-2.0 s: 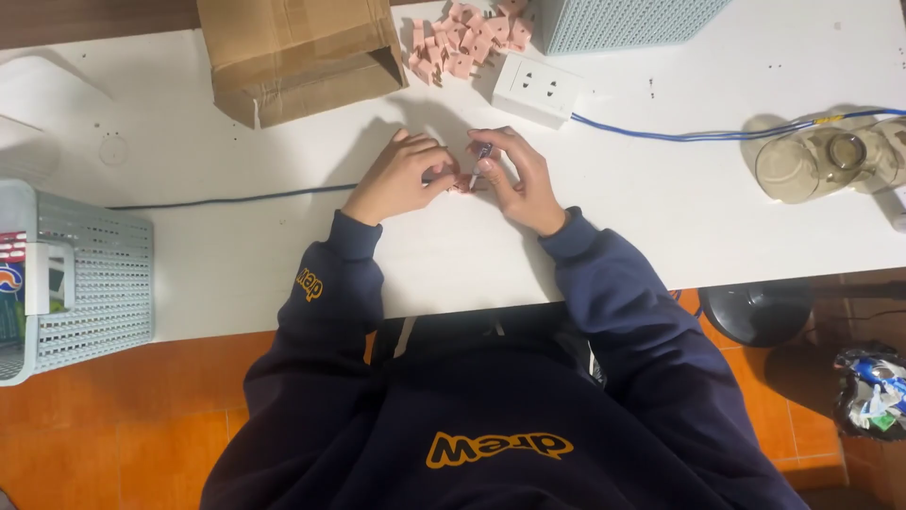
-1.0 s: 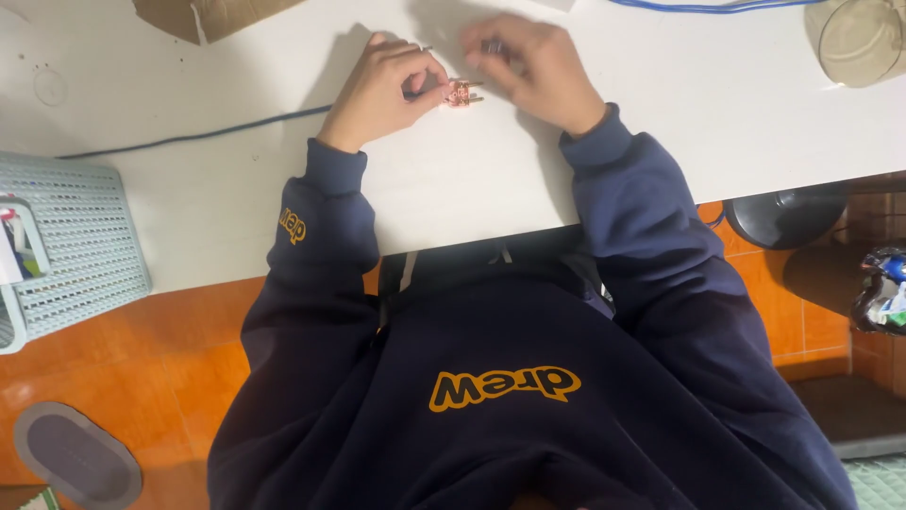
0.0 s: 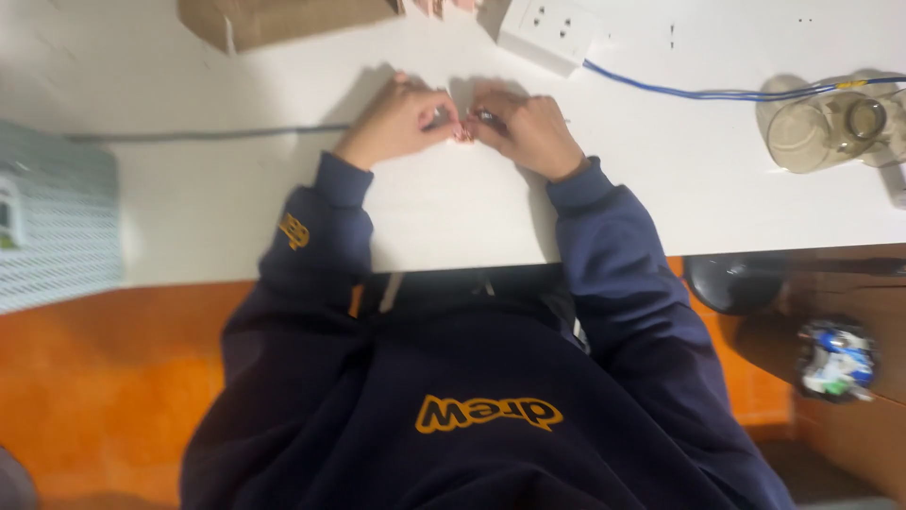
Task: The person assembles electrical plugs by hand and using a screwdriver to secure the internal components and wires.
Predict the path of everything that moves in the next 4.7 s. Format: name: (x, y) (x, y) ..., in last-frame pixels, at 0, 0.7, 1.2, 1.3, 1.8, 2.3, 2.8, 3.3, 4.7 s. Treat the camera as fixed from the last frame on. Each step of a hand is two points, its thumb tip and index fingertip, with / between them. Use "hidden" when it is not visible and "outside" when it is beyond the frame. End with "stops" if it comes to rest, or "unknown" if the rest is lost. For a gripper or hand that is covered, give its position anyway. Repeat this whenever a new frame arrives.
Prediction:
clear-handled screwdriver: (487, 118) (496, 116) (497, 122) (498, 120) (494, 121) (494, 122) (495, 124) (493, 127) (523, 63)
left hand: (458, 129)/(451, 129) (454, 125)/(445, 126) (456, 126)/(444, 126) (457, 124)/(441, 126) (450, 121)/(445, 122) (447, 115)/(445, 127) (438, 118)/(437, 127) (415, 96)/(410, 81) (473, 137)/(457, 127)
right hand: (464, 126)/(478, 118) (473, 123)/(476, 119) (461, 139)/(470, 124) (465, 141)/(476, 116) (467, 140)/(472, 121) (469, 139)/(477, 119) (467, 141)/(476, 119) (469, 138)/(472, 116) (515, 68)/(526, 28)

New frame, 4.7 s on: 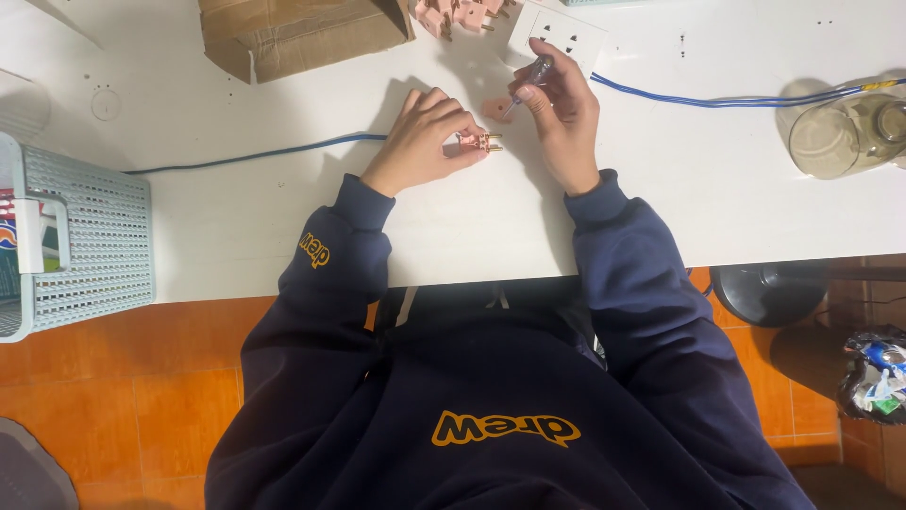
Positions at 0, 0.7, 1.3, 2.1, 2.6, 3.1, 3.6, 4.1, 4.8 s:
clear-handled screwdriver: (531, 79) (507, 107) (504, 115) (499, 120) (500, 121) (494, 124) (491, 115) (492, 112) (519, 88)
right hand: (522, 84)/(533, 45) (495, 111)/(512, 81) (496, 117)/(509, 109) (489, 126)/(495, 93) (487, 130)/(491, 90) (482, 134)/(484, 97) (495, 118)/(488, 95) (486, 119)/(484, 85) (516, 93)/(508, 63)

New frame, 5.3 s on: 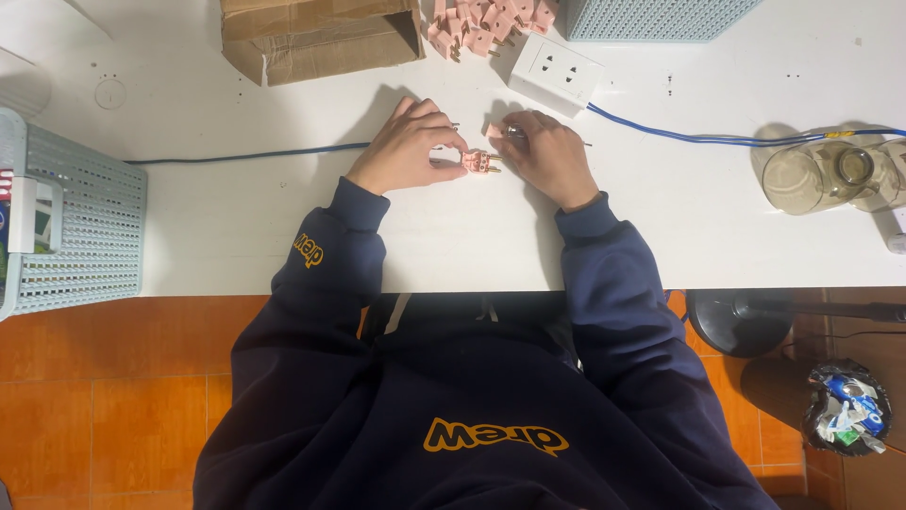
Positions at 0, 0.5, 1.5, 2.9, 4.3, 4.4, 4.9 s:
clear-handled screwdriver: (518, 133) (502, 151) (517, 131) (503, 104) (509, 100) (507, 100) (485, 115)
pink plug body with metal prongs: (477, 162) (479, 160) (463, 113) (462, 98) (474, 97) (473, 97) (425, 54)
pink plug cover: (495, 130) (479, 157) (463, 111) (462, 97) (474, 96) (473, 97) (425, 53)
left hand: (467, 171)/(459, 155) (468, 171)/(459, 152) (454, 112)/(459, 91) (463, 105)/(469, 81) (468, 107)/(477, 83) (467, 105)/(476, 82) (420, 64)/(419, 49)
right hand: (496, 144)/(508, 124) (474, 171)/(482, 148) (489, 133)/(502, 106) (473, 102)/(475, 96) (476, 98)/(474, 95) (477, 98)/(473, 94) (461, 113)/(461, 104)

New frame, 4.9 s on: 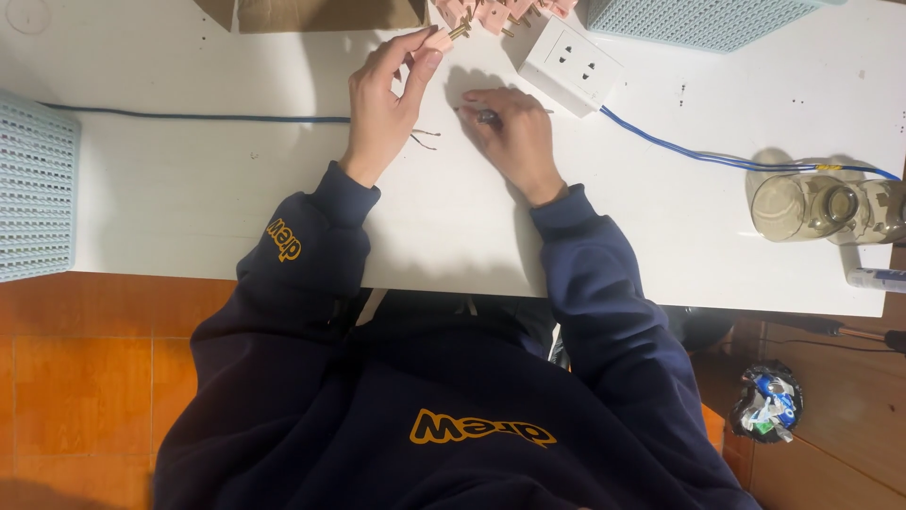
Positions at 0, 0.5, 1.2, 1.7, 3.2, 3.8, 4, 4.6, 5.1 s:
clear-handled screwdriver: (493, 116) (471, 108) (507, 114) (506, 113) (539, 52) (518, 71) (509, 74) (499, 83) (495, 85)
pink plug body with metal prongs: (437, 44) (440, 42) (471, 90) (471, 84) (441, 46) (444, 48) (444, 50) (441, 48) (436, 47)
pink plug cover: (437, 42) (440, 40) (471, 90) (471, 84) (441, 46) stops
left hand: (431, 55)/(431, 36) (433, 47)/(439, 45) (474, 81)/(482, 94) (469, 79)/(471, 89) (428, 42)/(424, 55) (431, 43)/(427, 56) (432, 44)/(430, 58) (431, 45)/(432, 54) (428, 44)/(431, 45)
right hand: (466, 110)/(467, 100) (457, 106)/(450, 105) (477, 95)/(474, 87) (474, 97)/(472, 87) (543, 61)/(550, 61) (508, 79)/(518, 61) (504, 81)/(509, 61) (492, 91)/(500, 74) (491, 93)/(497, 79)

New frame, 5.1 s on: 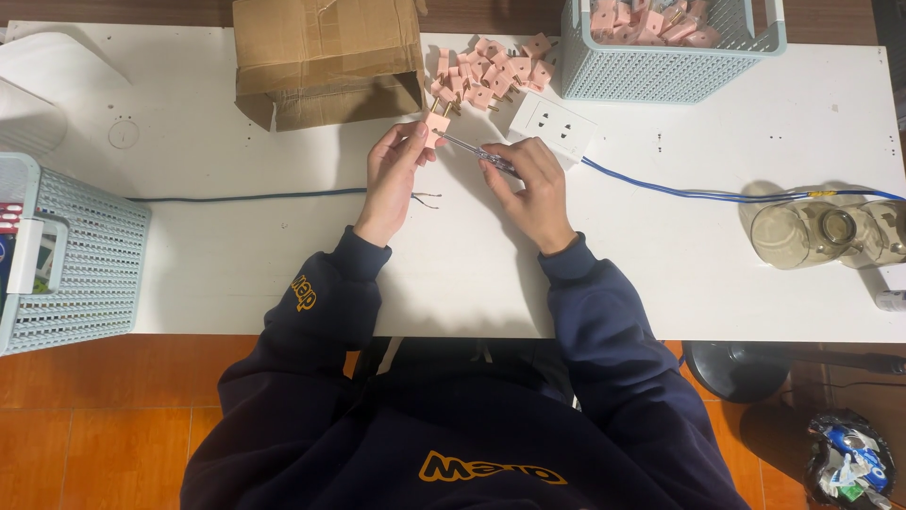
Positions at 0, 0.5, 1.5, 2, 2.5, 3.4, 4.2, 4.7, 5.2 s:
pink plug body with metal prongs: (435, 130) (435, 130) (432, 129) (431, 130) (434, 134) (434, 135) (442, 139) (455, 133) (452, 135)
pink plug cover: (436, 130) (436, 130) (434, 129) (433, 130) (434, 134) (437, 135) (445, 140) (457, 133) (454, 136)
left hand: (427, 129)/(430, 129) (428, 128)/(431, 125) (428, 130)/(425, 129) (417, 133)/(421, 135) (422, 135)/(428, 134) (436, 147)/(424, 143) (444, 153)/(430, 147) (458, 146)/(442, 139) (452, 147)/(435, 149)
right hand: (482, 161)/(485, 149) (483, 160)/(485, 149) (481, 162)/(486, 152) (484, 166)/(485, 157) (484, 166)/(483, 156) (479, 164)/(485, 157) (488, 159)/(486, 157) (503, 162)/(502, 150) (494, 171)/(498, 160)

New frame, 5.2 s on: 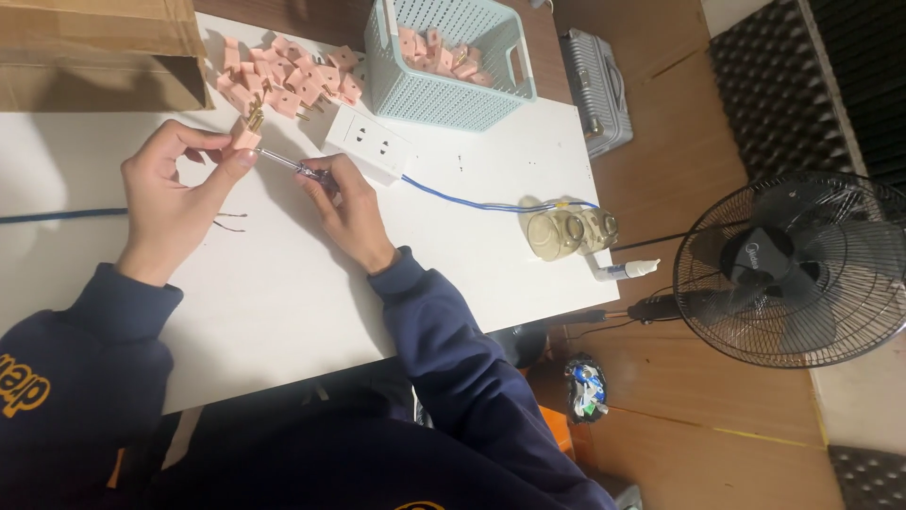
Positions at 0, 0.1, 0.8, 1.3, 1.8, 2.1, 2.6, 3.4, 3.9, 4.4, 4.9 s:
clear-handled screwdriver: (306, 171) (297, 169) (292, 168) (292, 170) (295, 173) (296, 176) (294, 175) (296, 173) (294, 176) (291, 178) (285, 184)
right hand: (303, 180)/(306, 169) (301, 182)/(297, 168) (294, 175)/(291, 171) (291, 179)/(293, 171) (288, 180)/(292, 172) (282, 179)/(289, 168) (288, 180)/(289, 173) (288, 179)/(295, 172) (286, 182)/(295, 176) (284, 183)/(288, 181) (282, 191)/(278, 201)

